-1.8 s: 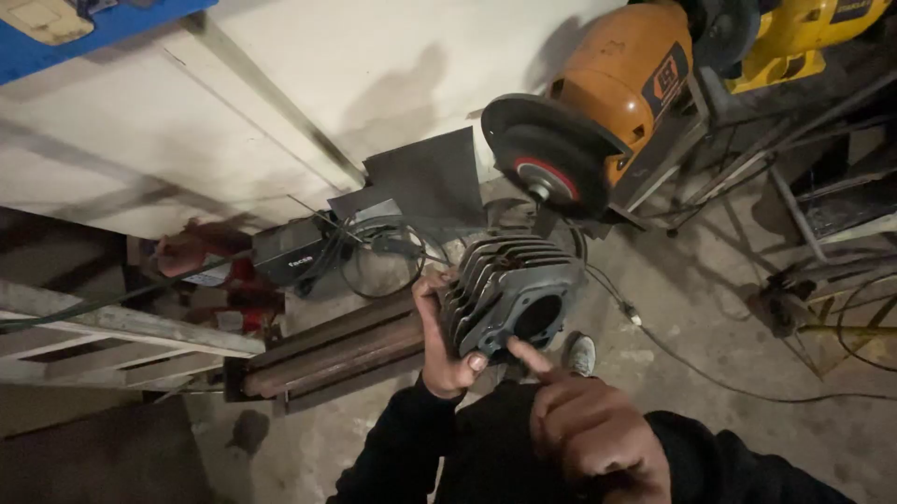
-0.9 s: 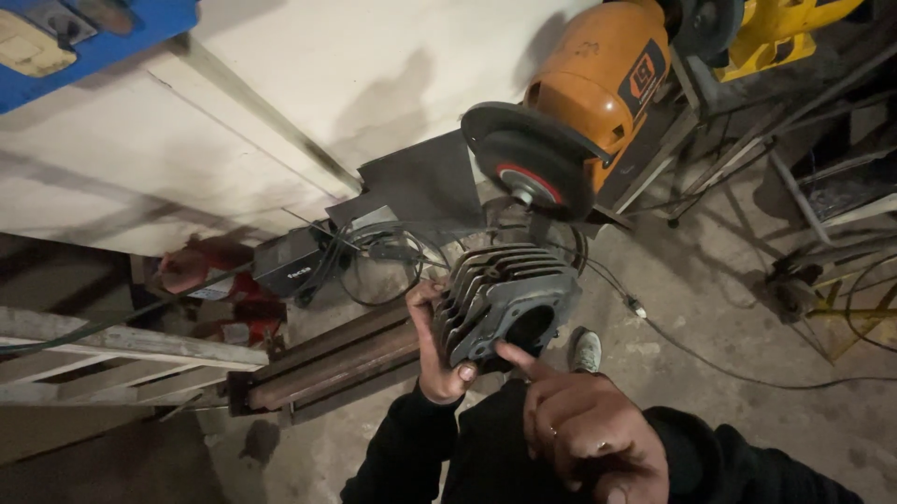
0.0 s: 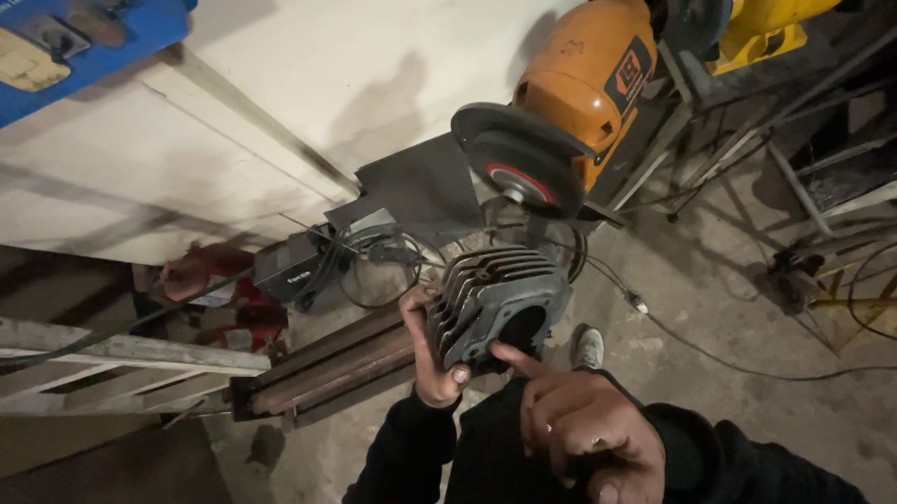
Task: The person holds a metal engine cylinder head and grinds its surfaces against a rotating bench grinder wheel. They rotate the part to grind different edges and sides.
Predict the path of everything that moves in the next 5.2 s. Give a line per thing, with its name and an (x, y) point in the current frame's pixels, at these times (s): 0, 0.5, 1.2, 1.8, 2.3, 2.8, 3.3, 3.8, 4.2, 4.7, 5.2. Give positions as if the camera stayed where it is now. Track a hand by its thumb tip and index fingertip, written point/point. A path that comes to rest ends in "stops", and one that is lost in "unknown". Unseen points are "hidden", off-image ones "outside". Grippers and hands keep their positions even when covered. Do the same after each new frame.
finned metal engine cylinder head: (499, 309) (499, 309) (506, 315) (507, 319) (509, 324) (498, 328) (496, 325) (490, 303) (493, 283) (500, 273) (499, 277)
left hand: (461, 367)/(429, 289) (462, 366)/(423, 288) (442, 353)/(419, 286) (449, 365)/(422, 297) (452, 372)/(435, 291) (439, 372)/(415, 302) (439, 369)/(424, 291) (456, 331)/(433, 277) (469, 309)/(429, 262) (500, 291)/(440, 253) (495, 293)/(442, 260)
right hand: (607, 475)/(586, 475) (608, 473)/(587, 474) (543, 391)/(561, 275) (539, 381)/(557, 274) (534, 379)/(565, 272) (533, 366)/(551, 266) (529, 369)/(544, 264) (537, 340)/(542, 277) (538, 298)/(518, 274) (547, 292)/(535, 289) (547, 290)/(531, 283)

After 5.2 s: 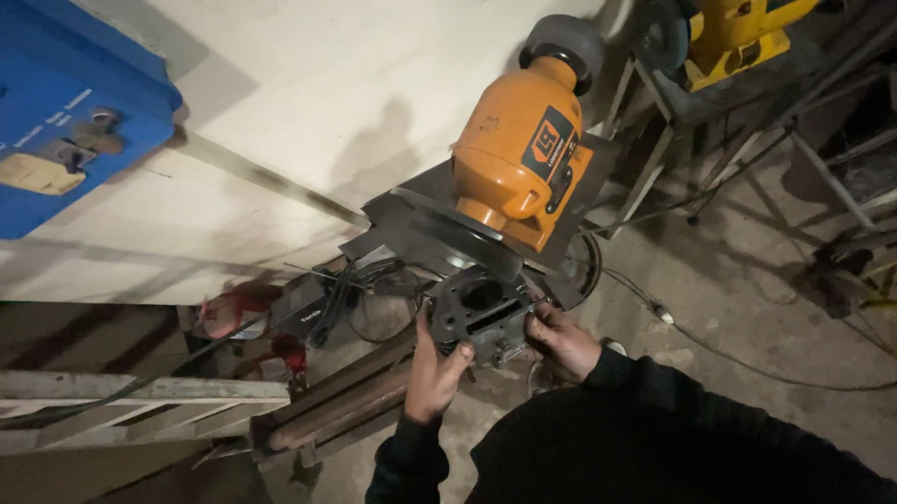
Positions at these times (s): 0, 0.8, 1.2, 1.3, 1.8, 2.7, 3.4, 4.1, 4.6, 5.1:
finned metal engine cylinder head: (484, 314) (497, 324) (488, 320) (488, 318) (478, 314) (498, 334) (498, 366) (488, 352) (499, 320) (488, 316)
left hand: (467, 340)/(429, 302) (484, 365)/(451, 307) (475, 355)/(448, 303) (473, 346)/(450, 301) (463, 346)/(429, 303) (490, 382)/(450, 311) (492, 428)/(443, 336) (465, 389)/(449, 317) (486, 361)/(446, 306) (494, 358)/(443, 304)
right hand: (533, 321)/(523, 311) (552, 334)/(536, 326) (541, 326)/(530, 322) (540, 320)/(524, 311) (524, 314)/(513, 298) (552, 349)/(538, 305) (538, 384)/(525, 317) (539, 315)/(502, 325) (542, 343)/(526, 328) (537, 324)/(519, 315)

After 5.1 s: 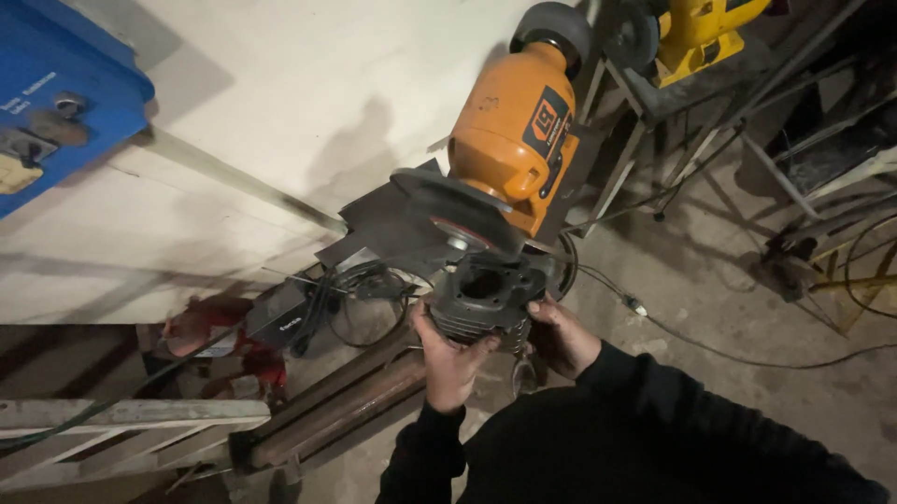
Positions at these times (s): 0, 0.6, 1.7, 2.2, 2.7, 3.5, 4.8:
finned metal engine cylinder head: (484, 300) (487, 302) (471, 298) (467, 299) (482, 305) (471, 303) (502, 381)
left hand: (493, 339)/(436, 290) (499, 345)/(437, 299) (480, 331)/(429, 295) (475, 327)/(420, 293) (489, 341)/(430, 300) (479, 339)/(426, 301) (489, 429)/(439, 386)
right hand: (533, 304)/(512, 299) (537, 309)/(516, 313) (520, 293)/(502, 309) (517, 282)/(493, 304) (538, 293)/(507, 315) (527, 292)/(507, 310) (570, 396)/(507, 320)

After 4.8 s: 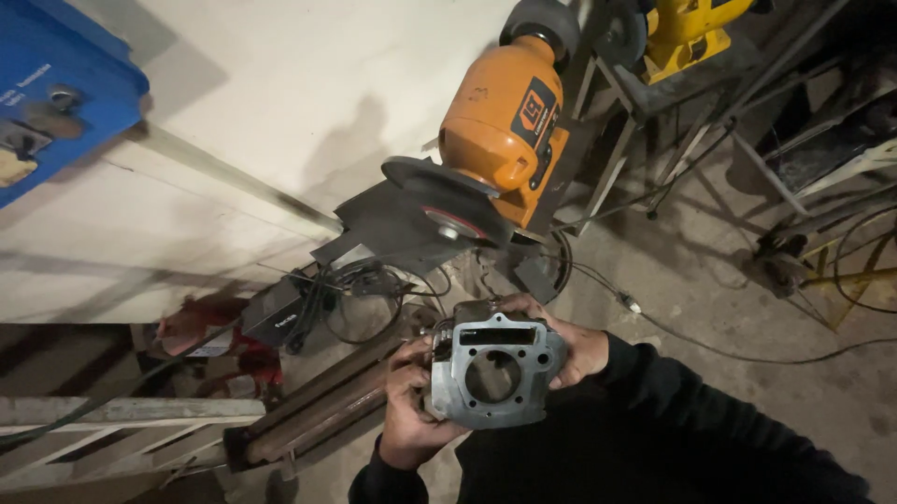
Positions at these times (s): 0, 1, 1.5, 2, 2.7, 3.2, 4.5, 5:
finned metal engine cylinder head: (491, 368) (512, 352) (491, 336) (469, 308) (479, 308) (482, 303) (481, 291) (464, 323)
left hand: (478, 416)/(428, 374) (496, 403)/(449, 353) (490, 397)/(424, 310) (468, 343)/(423, 290) (484, 347)/(437, 299) (494, 342)/(445, 293) (502, 328)/(445, 266) (468, 358)/(420, 304)
right hand: (557, 381)/(496, 309) (575, 368)/(496, 305) (549, 341)/(507, 315) (525, 321)/(502, 291) (518, 305)/(501, 318) (520, 287)/(498, 303) (522, 263)/(488, 289) (508, 287)/(490, 333)

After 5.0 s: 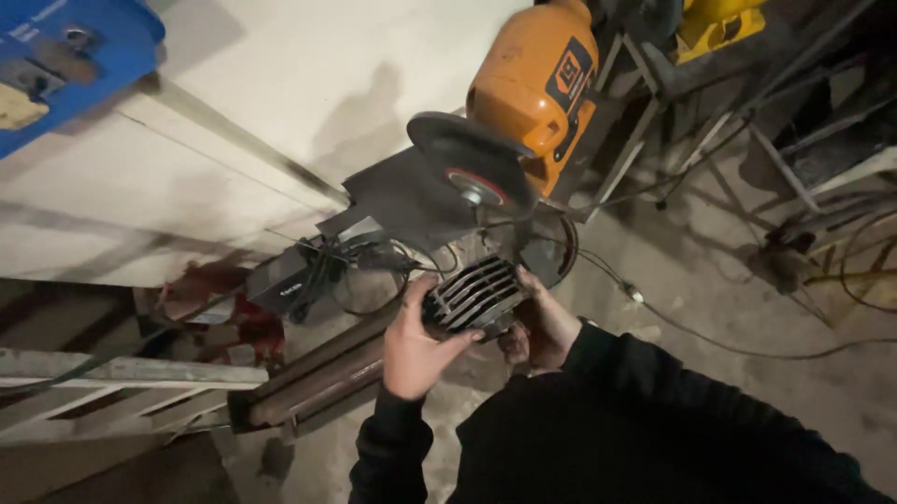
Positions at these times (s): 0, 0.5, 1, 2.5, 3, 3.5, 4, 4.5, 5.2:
finned metal engine cylinder head: (474, 298) (469, 303) (486, 279) (487, 262) (487, 262) (488, 265) (493, 266) (489, 262) (492, 270)
left hand: (477, 333)/(430, 275) (440, 323)/(448, 306) (492, 313)/(466, 273) (482, 281)/(464, 261) (491, 292)/(489, 282) (469, 266)/(472, 268) (471, 274)/(481, 270) (506, 299)/(493, 285) (490, 285)/(483, 268)
right hand: (519, 265)/(499, 310) (528, 289)/(512, 289) (530, 271)/(510, 265) (519, 254)/(469, 275) (520, 258)/(470, 276) (538, 256)/(490, 265) (538, 261)/(498, 265) (537, 257)/(495, 267) (539, 267)/(498, 271)

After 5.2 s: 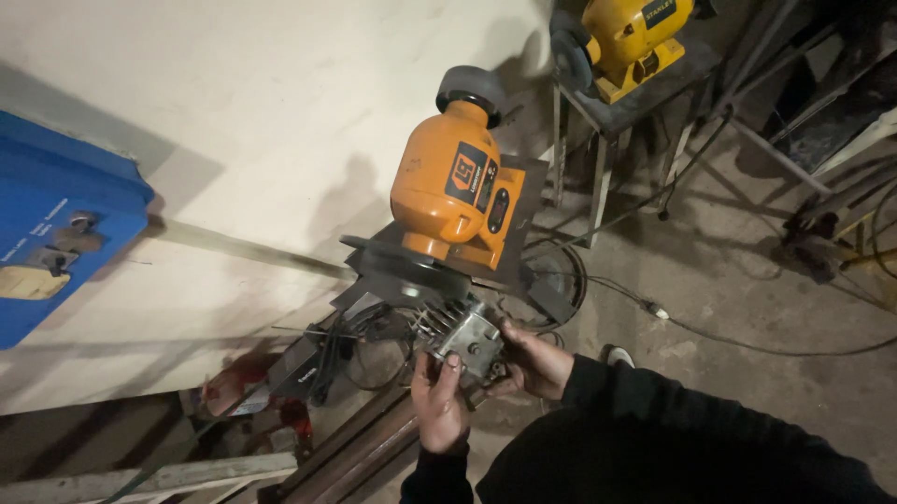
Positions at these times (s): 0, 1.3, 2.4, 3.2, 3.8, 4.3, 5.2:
finned metal engine cylinder head: (461, 336) (466, 339) (465, 335) (475, 341) (472, 337) (465, 333) (476, 355)
left hand: (453, 357)/(447, 339) (431, 354)/(451, 340) (433, 351)/(456, 335) (429, 354)/(456, 328) (421, 353)/(450, 340) (412, 347)/(438, 332) (429, 360)/(461, 336)
right hand: (507, 324)/(477, 330) (495, 344)/(498, 313) (488, 353)/(500, 307) (502, 360)/(500, 312) (499, 344)/(495, 310) (483, 334)/(484, 315) (502, 385)/(503, 308)

